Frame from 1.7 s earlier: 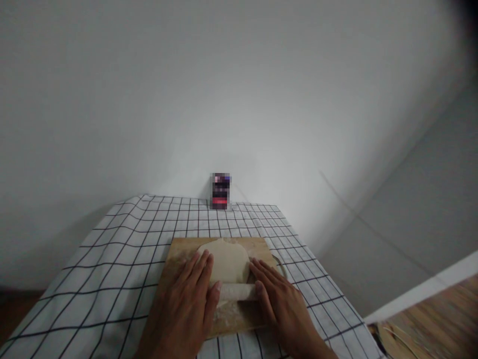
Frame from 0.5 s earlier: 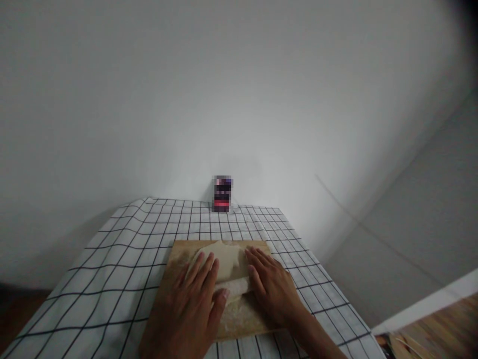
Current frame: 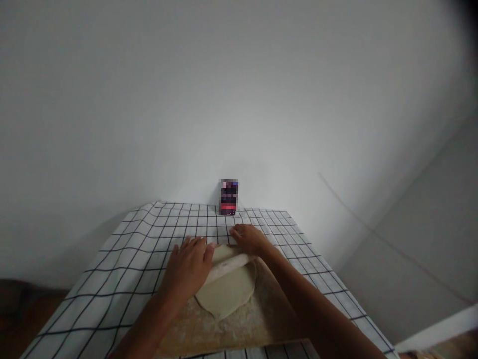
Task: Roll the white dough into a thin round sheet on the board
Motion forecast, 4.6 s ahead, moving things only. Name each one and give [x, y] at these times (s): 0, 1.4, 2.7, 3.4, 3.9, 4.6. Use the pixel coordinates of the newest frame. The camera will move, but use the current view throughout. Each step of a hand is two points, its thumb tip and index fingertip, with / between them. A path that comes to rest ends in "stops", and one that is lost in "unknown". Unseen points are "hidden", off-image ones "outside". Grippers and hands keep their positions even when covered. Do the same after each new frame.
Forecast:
floury wooden rolling pin: [225, 266] [226, 261] [227, 259] [233, 269] [226, 252] [234, 276]
left hand: [210, 247]/[209, 245] [209, 243]/[208, 250] [212, 246]/[210, 247] [221, 254]/[219, 249] [214, 239]/[210, 242] [221, 264]/[218, 250]
right hand: [230, 230]/[231, 236] [234, 227]/[237, 233] [230, 233]/[228, 235] [245, 251]/[243, 251] unknown

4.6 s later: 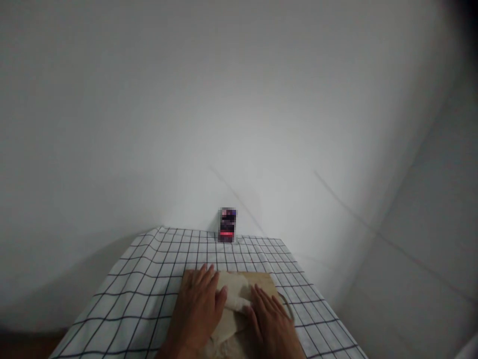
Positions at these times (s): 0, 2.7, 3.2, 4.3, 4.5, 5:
floury wooden rolling pin: [235, 303] [231, 288] [226, 331] [228, 332] [232, 346] [233, 346]
left hand: [223, 289]/[221, 276] [212, 275]/[214, 270] [203, 343]/[212, 312] [212, 296]/[215, 276] [210, 312]/[214, 286] [211, 319]/[214, 291]
right hand: [248, 310]/[247, 291] [245, 276]/[240, 275] [248, 334]/[242, 315] [255, 324]/[250, 309] [253, 340]/[247, 319] [252, 343]/[247, 318]

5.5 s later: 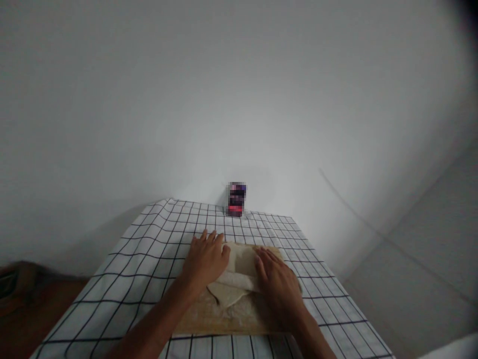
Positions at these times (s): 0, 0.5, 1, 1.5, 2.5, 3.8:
floury wooden rolling pin: [239, 280] [240, 282] [242, 291] [241, 310] [238, 317] [247, 301]
left hand: [224, 246]/[224, 238] [226, 259]/[226, 244] [226, 270]/[227, 250] [228, 308]/[233, 275] [227, 327]/[230, 307] [236, 307]/[240, 288]
right hand: [258, 258]/[253, 250] [255, 264]/[249, 254] [258, 276]/[252, 262] [259, 315]/[254, 285] [247, 323]/[257, 309] [260, 309]/[264, 296]

